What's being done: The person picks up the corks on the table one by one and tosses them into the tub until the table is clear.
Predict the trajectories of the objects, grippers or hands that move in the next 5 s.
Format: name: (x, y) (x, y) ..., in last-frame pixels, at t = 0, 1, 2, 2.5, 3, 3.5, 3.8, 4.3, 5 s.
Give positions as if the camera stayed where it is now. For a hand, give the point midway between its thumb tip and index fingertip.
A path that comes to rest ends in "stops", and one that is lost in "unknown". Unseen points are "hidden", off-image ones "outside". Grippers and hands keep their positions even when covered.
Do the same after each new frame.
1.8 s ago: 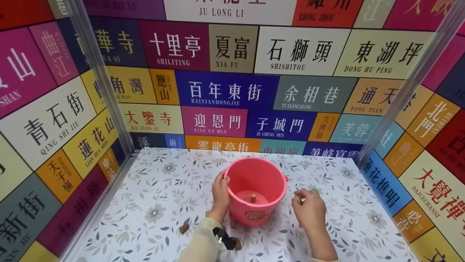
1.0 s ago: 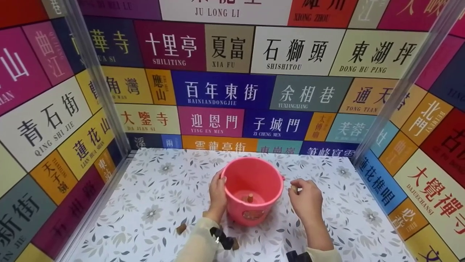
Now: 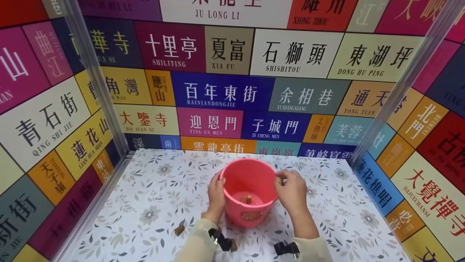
tan cork: (283, 180) (274, 175) (263, 172) (257, 169) (247, 192) stops
right hand: (282, 173) (273, 169) (262, 168) (259, 164) (257, 166) (266, 163) (274, 163) (286, 163) (278, 167)

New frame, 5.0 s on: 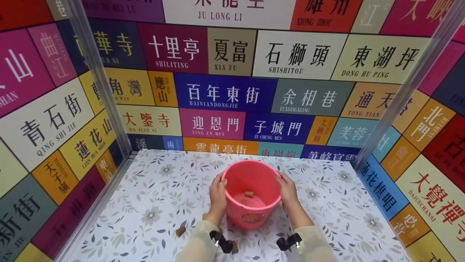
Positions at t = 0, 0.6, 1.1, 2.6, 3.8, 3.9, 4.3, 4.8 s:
left hand: (231, 171) (230, 171) (231, 170) (191, 180) (193, 212) (193, 214) (193, 219) (192, 224)

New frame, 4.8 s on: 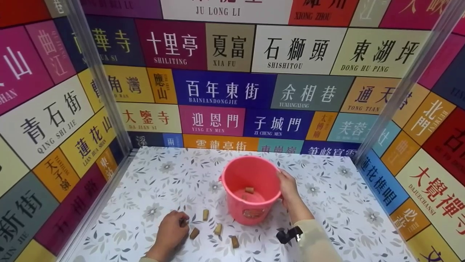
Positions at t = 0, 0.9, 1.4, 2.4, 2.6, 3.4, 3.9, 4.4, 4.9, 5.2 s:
brown cork: (183, 224) (183, 225) (183, 225) (185, 217) (186, 215) (191, 199) (195, 192) (201, 184) (206, 179) (211, 174)
left hand: (192, 220) (193, 222) (192, 223) (195, 213) (196, 211) (200, 196) (204, 189) (210, 181) (214, 176) (219, 170)

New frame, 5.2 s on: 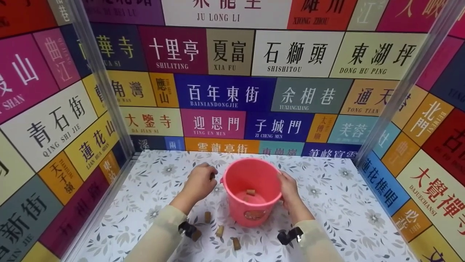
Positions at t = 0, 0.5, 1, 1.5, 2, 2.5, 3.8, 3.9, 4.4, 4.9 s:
brown cork: (212, 176) (219, 171) (228, 168) (239, 164) (245, 161) (254, 162) (255, 199) (255, 199) (255, 199) hidden
left hand: (220, 172) (228, 166) (235, 165) (245, 162) (251, 160) (260, 161) (261, 164) (260, 164) (252, 167) (246, 172)

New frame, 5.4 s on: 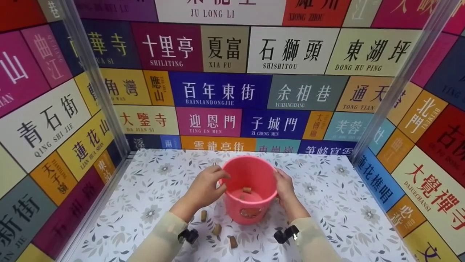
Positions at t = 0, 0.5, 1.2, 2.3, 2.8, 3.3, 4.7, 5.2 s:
left hand: (233, 177) (222, 183) (211, 190) (210, 206) (208, 215) (204, 221) (202, 231) (202, 231)

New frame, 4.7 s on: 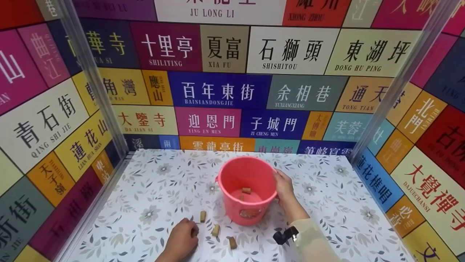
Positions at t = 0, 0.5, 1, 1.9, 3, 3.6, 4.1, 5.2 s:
dark brown cork: (193, 233) (194, 233) (192, 224) (194, 212) (196, 194) (200, 184) (207, 178) (222, 172)
left hand: (201, 232) (201, 232) (201, 223) (203, 209) (204, 191) (209, 180) (216, 174) (231, 169)

